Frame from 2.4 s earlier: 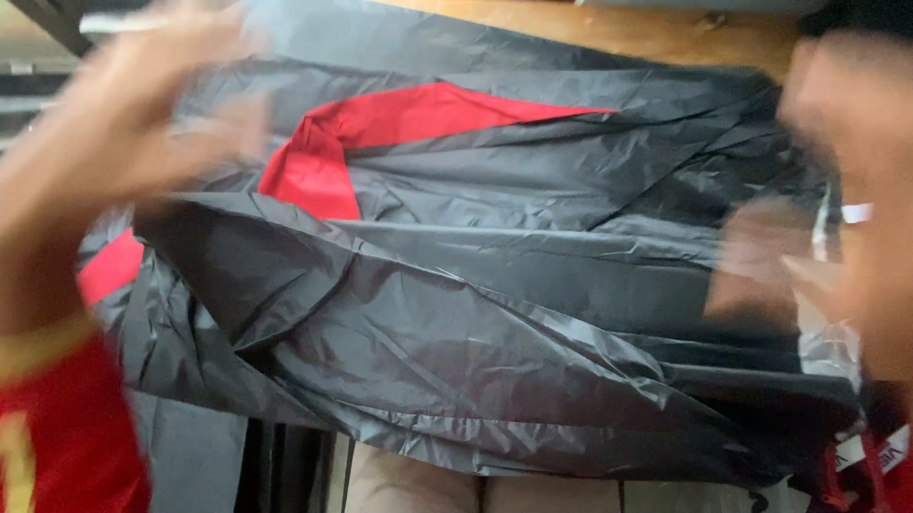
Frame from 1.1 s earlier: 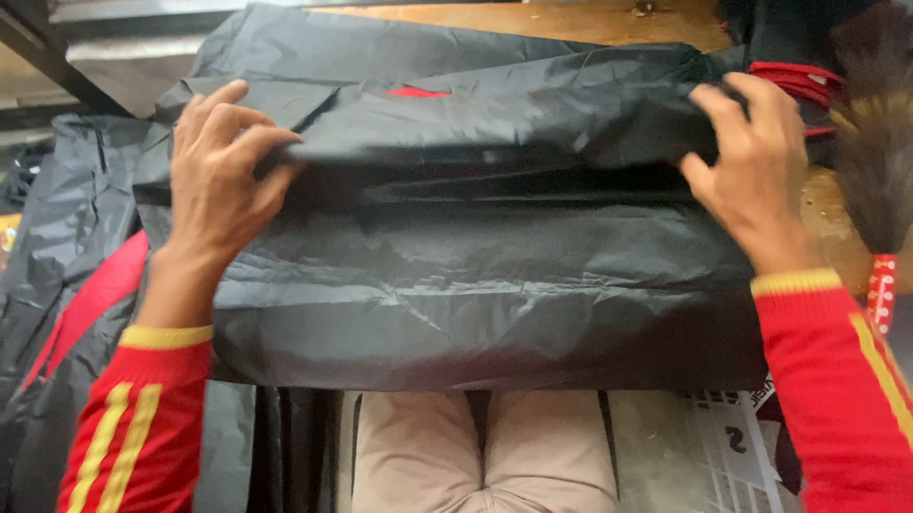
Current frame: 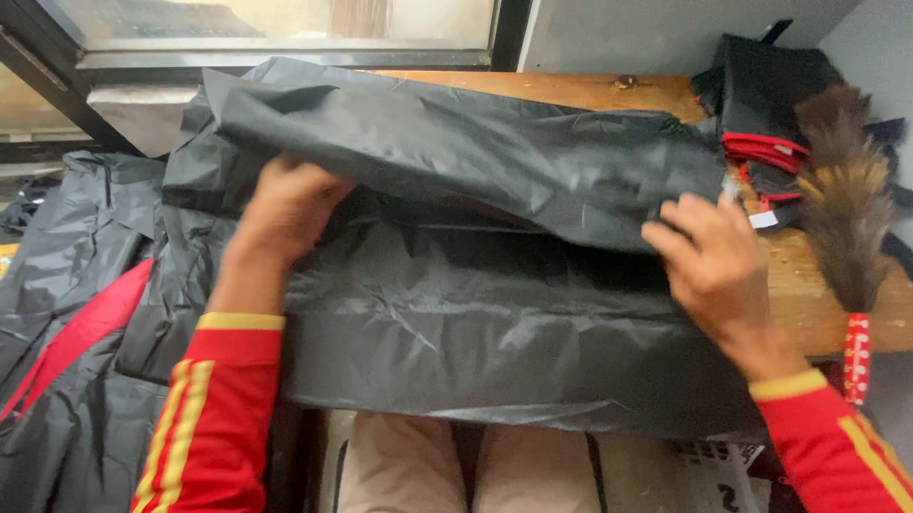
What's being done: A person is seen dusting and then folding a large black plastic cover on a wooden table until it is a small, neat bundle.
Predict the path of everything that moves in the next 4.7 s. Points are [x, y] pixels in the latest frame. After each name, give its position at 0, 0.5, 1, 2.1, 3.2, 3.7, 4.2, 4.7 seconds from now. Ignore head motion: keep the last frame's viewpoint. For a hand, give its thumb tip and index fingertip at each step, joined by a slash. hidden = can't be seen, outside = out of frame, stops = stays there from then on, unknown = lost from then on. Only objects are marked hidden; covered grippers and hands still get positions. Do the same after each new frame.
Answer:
large black plastic cover with red stripe: [478, 256] [473, 256] [476, 258] [471, 250] [470, 259] [462, 249] [445, 239] [445, 239]
feather duster with red dotted handle: [850, 235] [850, 235] [850, 235] [850, 235] [850, 235] [850, 235] [850, 235] [837, 211]
left hand: [347, 170]/[339, 140] [277, 143]/[290, 129] [286, 219]/[184, 136] [406, 229]/[389, 149] [380, 200]/[351, 127] [256, 189]/[215, 128] [418, 225]/[388, 141] [410, 228]/[380, 139]
right hand: [672, 235]/[649, 225] [611, 270]/[615, 231] [632, 250]/[662, 259] [616, 169]/[640, 129] [655, 158]/[692, 135] [642, 189]/[686, 155] [568, 198]/[597, 155] [851, 283]/[859, 247]

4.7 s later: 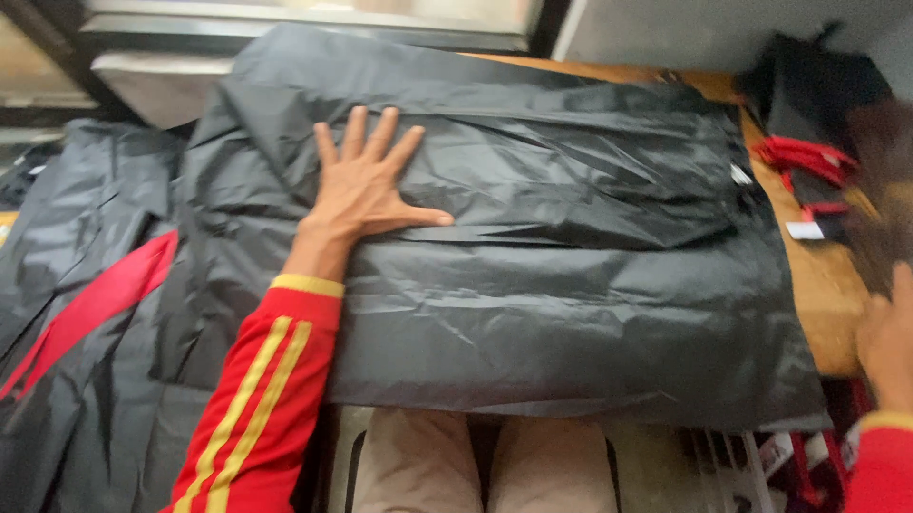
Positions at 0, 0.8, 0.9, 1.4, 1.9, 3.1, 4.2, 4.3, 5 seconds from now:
large black plastic cover with red stripe: [485, 242] [485, 242] [485, 242] [485, 242] [485, 242] [485, 242] [524, 250] [521, 250] [512, 234]
feather duster with red dotted handle: [885, 228] [426, 179] [500, 174] [623, 178] [685, 224] [444, 232] [770, 193] stops
left hand: [451, 225]/[421, 127] [445, 215]/[421, 131] [451, 225]/[422, 133] [453, 224]/[428, 133] [428, 191]/[412, 129] [314, 183]/[300, 153] [380, 388]/[408, 363] [372, 390]/[403, 363] [594, 401]/[615, 385]
right hand: [890, 302]/[899, 265] [487, 244]/[476, 191] [557, 240]/[550, 204] [641, 257]/[641, 212] [715, 291]/[706, 257] [526, 278]/[492, 241] [736, 434]/[701, 380] [719, 440]/[699, 386] [674, 145]/[693, 105]

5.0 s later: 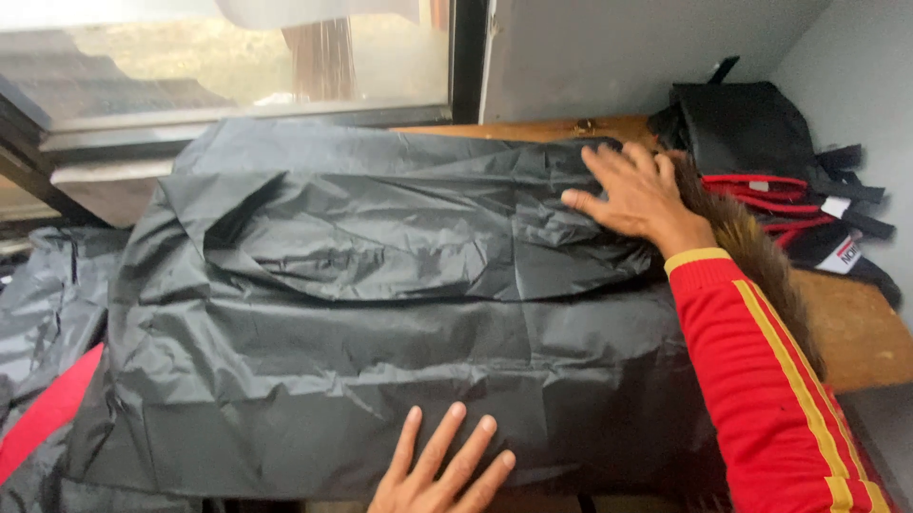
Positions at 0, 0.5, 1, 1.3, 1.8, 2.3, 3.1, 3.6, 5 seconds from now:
large black plastic cover with red stripe: [399, 313] [399, 313] [364, 302] [344, 292] [269, 350] [375, 350] [361, 389] [407, 317] [397, 314]
left hand: [492, 475]/[511, 456] [478, 470]/[495, 457] [460, 462]/[484, 430] [454, 450]/[485, 429] [461, 467]/[483, 425] [434, 472]/[429, 441] [375, 481]/[336, 476] [111, 379]/[86, 375] [108, 362]/[94, 365]
right hand: [568, 197]/[586, 155] [580, 184]/[615, 188] [530, 168]/[532, 127] [528, 122]/[526, 113] [520, 314]/[504, 297] [555, 406]/[534, 401] [556, 443]/[550, 438] [599, 459]/[597, 443] [648, 477]/[676, 436]

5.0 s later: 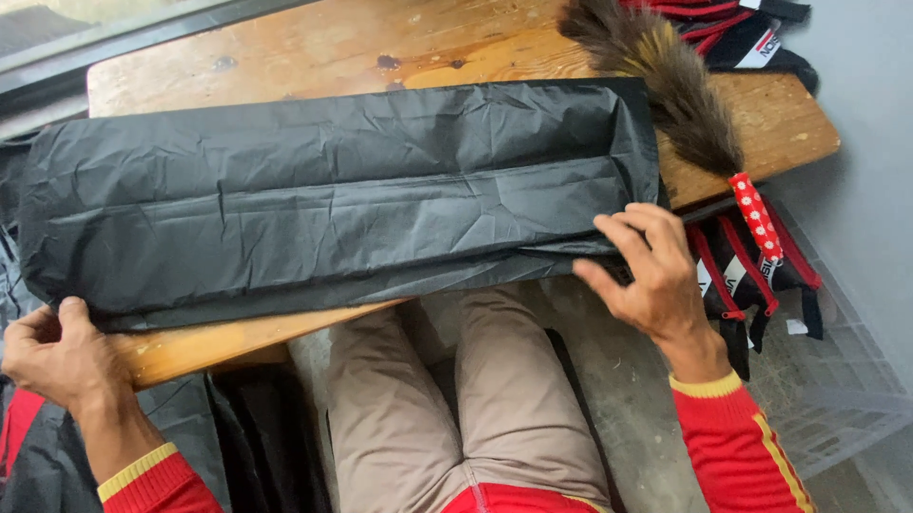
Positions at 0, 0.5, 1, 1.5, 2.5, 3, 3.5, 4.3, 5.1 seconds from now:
large black plastic cover with red stripe: [342, 200] [299, 147] [274, 154] [278, 149] [291, 156] [300, 157] [299, 155] [342, 148] [346, 191]
left hand: [69, 303]/[57, 309] [61, 286]/[12, 270] [463, 179]/[448, 136] [468, 169]/[444, 119] [541, 152]/[528, 111] [551, 138]/[541, 130] [553, 98]/[549, 120] [216, 196]/[184, 200] [85, 313]/[6, 314]
right hand: [581, 265]/[599, 222] [543, 149]/[535, 138] [572, 106]/[599, 78] [563, 91]/[589, 99] [604, 100]/[627, 81] [609, 116]/[628, 98] [622, 119]/[634, 102] [624, 133]/[627, 118] [634, 168]/[625, 141]

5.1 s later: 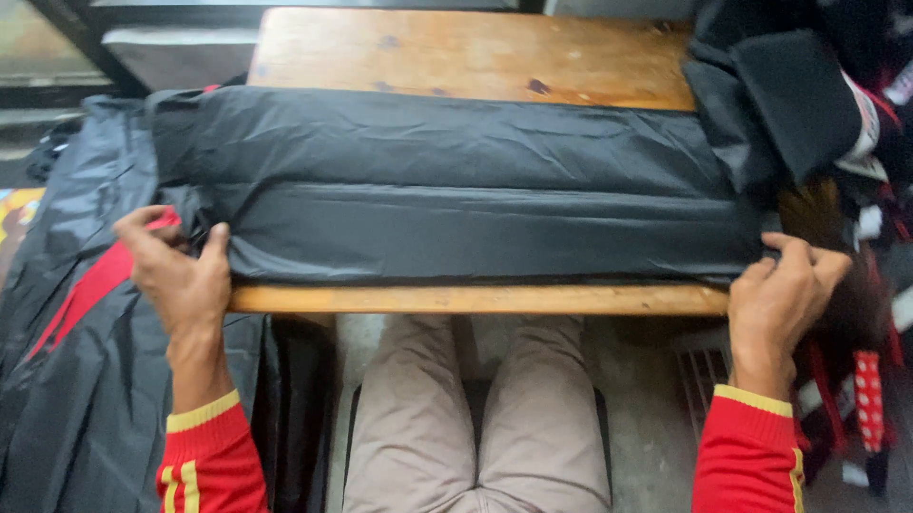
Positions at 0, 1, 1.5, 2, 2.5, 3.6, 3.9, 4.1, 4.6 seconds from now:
large black plastic cover with red stripe: [464, 192] [490, 199] stops
bunch of black VISION pouches with red trim: [785, 100] [785, 100] [785, 100] [785, 100] [847, 66] [880, 135] stops
left hand: [219, 229]/[162, 207] [232, 207]/[209, 155] [384, 155]/[358, 106] [387, 167]/[356, 110] [388, 172]/[355, 108] [404, 166]/[370, 106] [392, 152]/[354, 99] [334, 120]/[283, 86] [314, 110]/[255, 78]
right hand: [768, 264]/[767, 235] [559, 180]/[587, 135] [581, 176]/[615, 141] [704, 145]/[729, 147] [872, 70]/[878, 76] [533, 153]/[580, 116] [669, 182]/[731, 153] [667, 179]/[727, 149] [547, 141]/[615, 85]

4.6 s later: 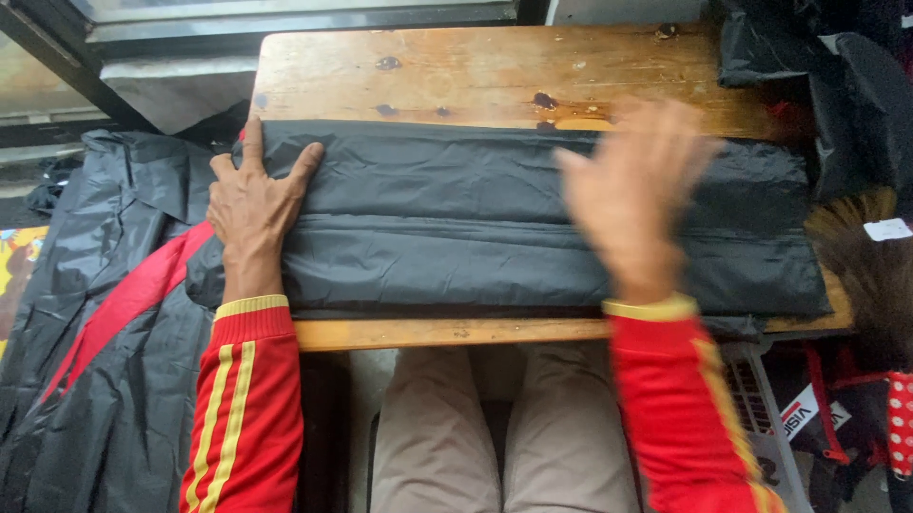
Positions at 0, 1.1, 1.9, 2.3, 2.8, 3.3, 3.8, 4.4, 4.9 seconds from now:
left hand: [316, 145]/[253, 114] [329, 148]/[267, 119] [328, 148]/[264, 120] [330, 149]/[267, 122] [330, 148]/[268, 123] [327, 149]/[268, 124] [330, 160]/[255, 118] stops
right hand: [558, 164]/[628, 105] [699, 211]/[771, 188] [708, 316]/[702, 305] [709, 326]/[723, 290] [709, 325]/[707, 311] [746, 292]/[742, 311] [585, 205]/[594, 171] [460, 175]/[510, 131] [731, 181]/[775, 156]

